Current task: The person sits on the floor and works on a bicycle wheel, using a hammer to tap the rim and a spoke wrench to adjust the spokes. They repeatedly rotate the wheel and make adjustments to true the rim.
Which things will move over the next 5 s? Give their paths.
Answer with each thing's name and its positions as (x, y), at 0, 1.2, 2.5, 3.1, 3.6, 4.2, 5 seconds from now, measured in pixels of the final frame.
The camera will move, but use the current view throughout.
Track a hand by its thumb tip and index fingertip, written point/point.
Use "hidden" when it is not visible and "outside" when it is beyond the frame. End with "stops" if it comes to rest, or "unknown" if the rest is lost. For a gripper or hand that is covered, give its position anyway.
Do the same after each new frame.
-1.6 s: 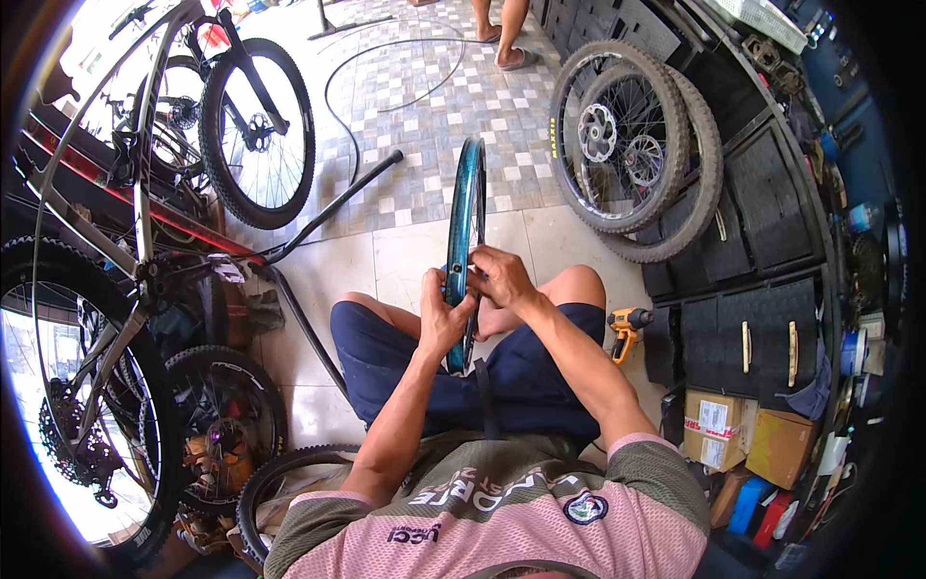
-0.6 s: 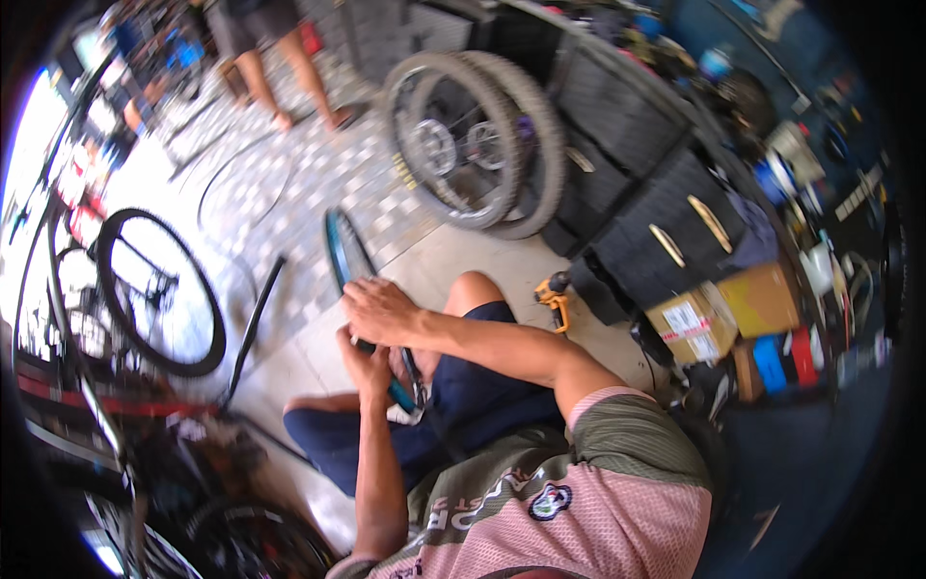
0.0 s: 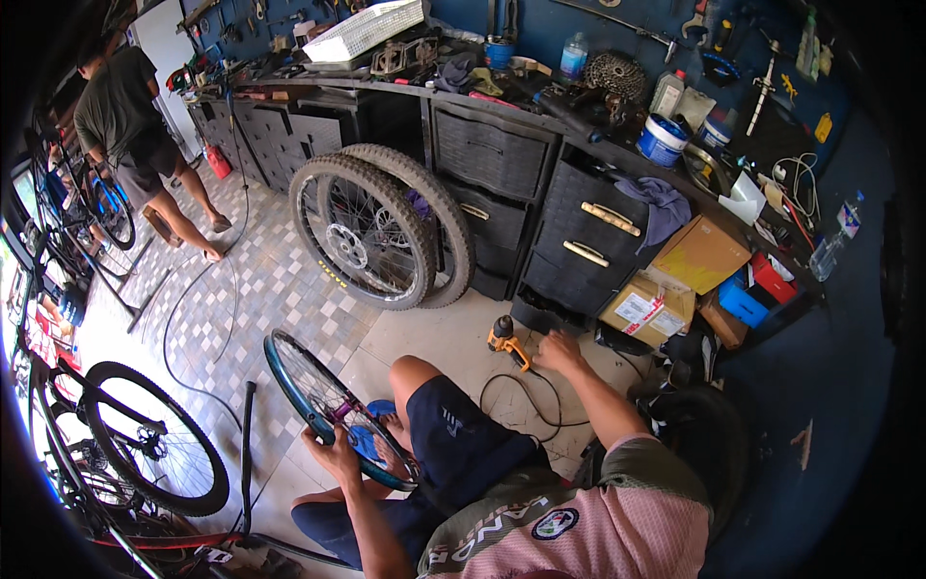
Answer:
bicycle wheel with teal rim tape and purple hub: (342, 411) (337, 417) (302, 359) (309, 278) (318, 229) (255, 201) (219, 230)
left hand: (331, 429)/(319, 431) (313, 425)/(298, 426) (269, 356)/(261, 353) (273, 287)/(260, 292) (281, 245)/(269, 254) (222, 220)/(214, 229) (197, 231)/(191, 237)
right hand: (536, 354)/(533, 346) (576, 337)/(572, 324) (453, 376)/(447, 348) (444, 111)/(443, 103) (443, 98)/(446, 89) (411, 30)/(414, 37) (367, 41)/(409, 47)

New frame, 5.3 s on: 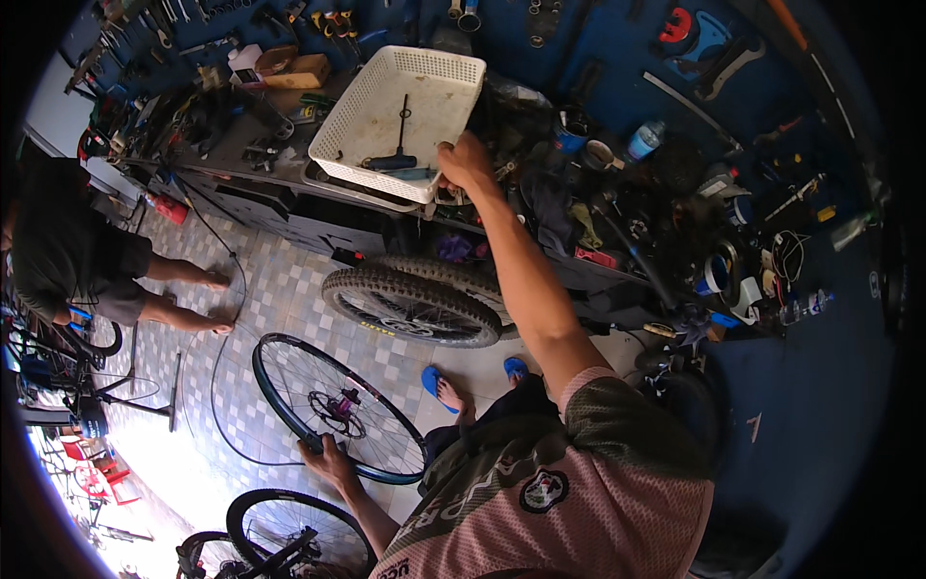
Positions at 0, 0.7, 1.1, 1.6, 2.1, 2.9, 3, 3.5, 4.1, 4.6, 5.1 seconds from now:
bicycle wheel with teal rim tape and purple hub: (343, 408) (345, 391) (342, 389) (343, 405) (341, 420) (341, 445) (343, 443) (353, 436) (353, 438) (353, 446) (351, 439)
white plastic basket tray: (398, 122) (603, 150) (539, 138) (445, 116) (410, 122) stops
left hand: (325, 438)/(301, 437) (333, 405)/(325, 409) (334, 408)/(326, 415) (337, 423)/(330, 430) (343, 439)/(336, 445) (343, 464)/(337, 469) (342, 464)/(334, 466) (338, 460)/(322, 460) (346, 469)/(338, 470) (345, 471)/(338, 474) (345, 464)/(337, 466)
right hand: (440, 145)/(444, 157) (662, 197)/(654, 196) (611, 175)/(601, 173) (501, 136)/(499, 141) (331, 157)/(331, 131) (321, 150)/(323, 152) (323, 150)/(323, 152) (309, 151)/(313, 153) (305, 172)/(310, 180) (311, 155)/(311, 163) (318, 139)/(315, 145)

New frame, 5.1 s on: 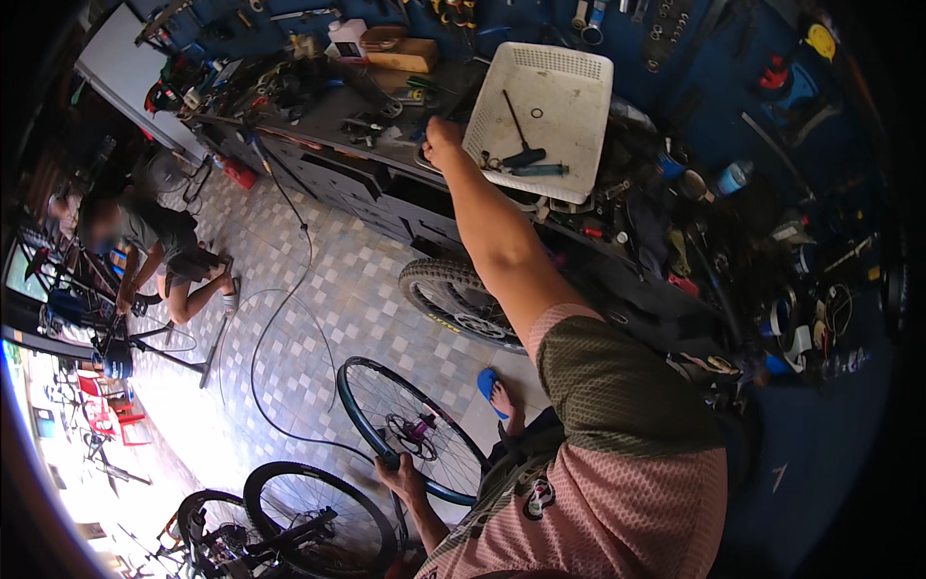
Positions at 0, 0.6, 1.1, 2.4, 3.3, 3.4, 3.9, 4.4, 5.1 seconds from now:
bicycle wheel with teal rim tape and purple hub: (414, 430) (414, 429) (380, 421) (411, 416) (413, 413) (415, 410) (422, 399) (442, 386) (450, 380)
thin metal spoke: hidden hidden (397, 334) hidden (502, 391) (530, 391) (557, 408) (592, 428) (536, 460)
left hand: (403, 455)/(392, 455) (410, 446)/(401, 448) (406, 425)/(391, 437) (452, 404)/(423, 417) (482, 411)/(456, 411) (494, 409)/(468, 411) (506, 408)/(482, 409) (466, 401)/(477, 386) (465, 392)/(486, 386)
right hand: (429, 124)/(426, 128) (399, 171)/(403, 164) (392, 359)/(384, 345) (422, 430)/(413, 432) (454, 415)/(446, 417) (469, 412)/(461, 414) (494, 414)/(487, 417) (508, 422)/(500, 432) (568, 467)/(579, 464)

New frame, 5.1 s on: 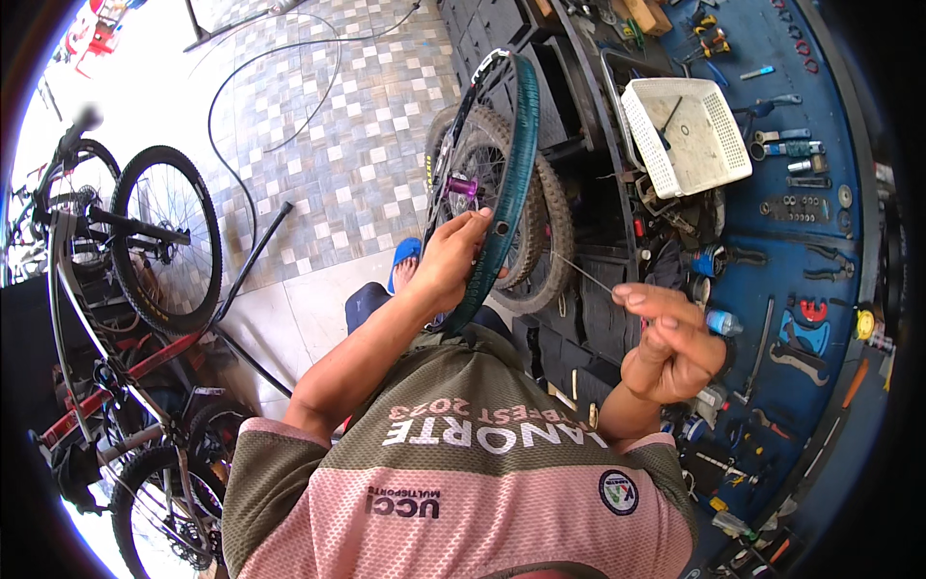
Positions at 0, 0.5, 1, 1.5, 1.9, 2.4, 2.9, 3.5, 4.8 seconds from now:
bicycle wheel with teal rim tape and purple hub: (482, 188) (480, 187) (464, 184) (460, 183) (456, 186) (446, 185) (443, 184) (425, 188) (423, 185)
thin metal spoke: (615, 292) (574, 237) (551, 232) (581, 263) (625, 343) (609, 352) (613, 294) (613, 219) hidden
left hand: (485, 210)/(499, 225) (462, 224)/(476, 230) (475, 241)/(488, 241) (439, 238)/(454, 231) (444, 257)/(447, 225) (447, 247)/(446, 227) (450, 245)/(449, 227) (431, 222)/(427, 209) (434, 228)/(432, 213)
right hand: (642, 322)/(664, 323) (625, 236)/(623, 223) (580, 223)/(575, 216) (611, 285)/(627, 276) (533, 271)/(547, 268) (509, 268)/(517, 259) (491, 256)/(485, 248) (638, 229)/(644, 226) (490, 208)/(487, 195)

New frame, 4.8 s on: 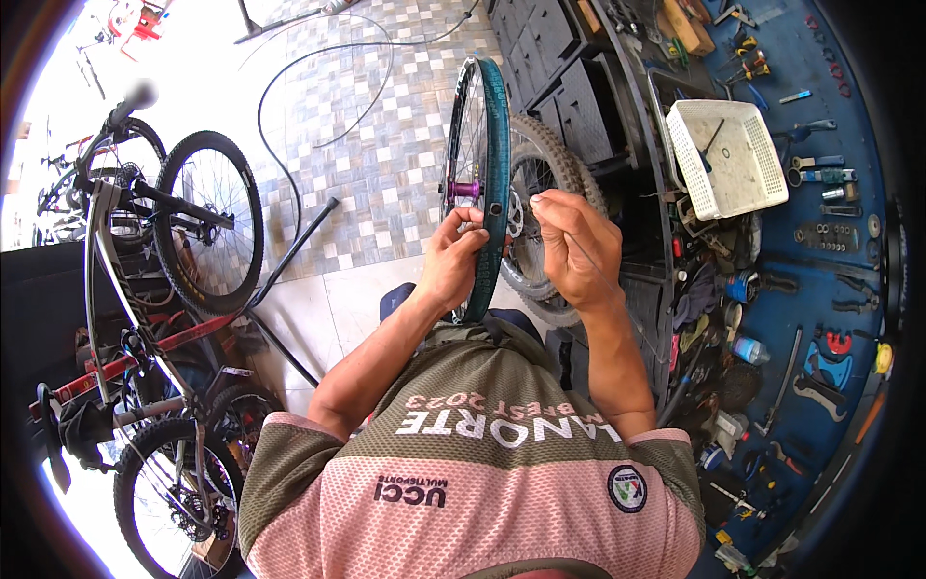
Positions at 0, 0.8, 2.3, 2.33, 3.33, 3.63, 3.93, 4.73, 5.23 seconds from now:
bicycle wheel with teal rim tape and purple hub: (476, 190) (477, 187) (484, 191) (489, 187) (477, 192) (457, 194) (450, 200) (401, 310) (392, 341)
left hand: (484, 232)/(483, 217) (485, 229)/(483, 217) (495, 234)/(492, 219) (499, 234)/(497, 220) (440, 209)/(442, 214) (426, 195)/(426, 206) (421, 202)/(420, 211) (414, 275)/(398, 266) (386, 427)/(379, 427)
right hand: (540, 215)/(539, 203) (537, 222)/(540, 212) (566, 226)/(559, 215) (578, 230)/(574, 219) (773, 261)/(780, 236) (740, 254)/(741, 238) (745, 240)/(754, 225) (444, 333)/(444, 302) (417, 339)/(415, 326)

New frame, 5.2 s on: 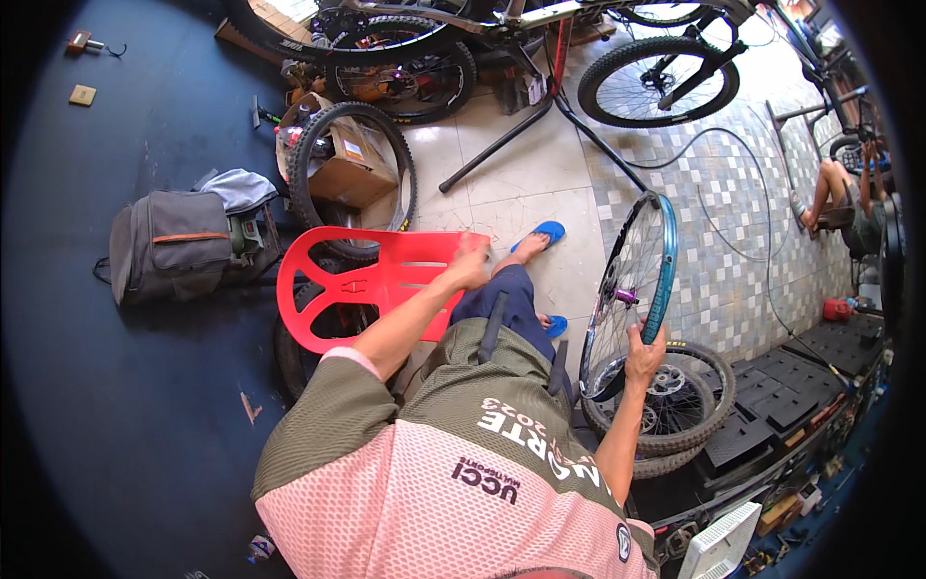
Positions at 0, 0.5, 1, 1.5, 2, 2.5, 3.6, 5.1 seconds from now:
bicycle wheel with teal rim tape and purple hub: (628, 297) (613, 223) (578, 206) (585, 225) (620, 338) (515, 418) (485, 436) hidden
left hand: (491, 267)/(483, 256) (524, 214)/(516, 217) (543, 232)/(545, 210) (490, 189)/(491, 173) (493, 181)/(495, 171) (566, 209)/(575, 198) (553, 256)/(564, 249) (376, 154)/(373, 139)
right hand: (634, 324)/(643, 321) (606, 252)/(612, 254) (573, 227)/(580, 232) (592, 256)/(597, 263) (612, 385)/(615, 394) (489, 456)/(485, 461) (472, 464)/(468, 473) (585, 198)/(612, 186)

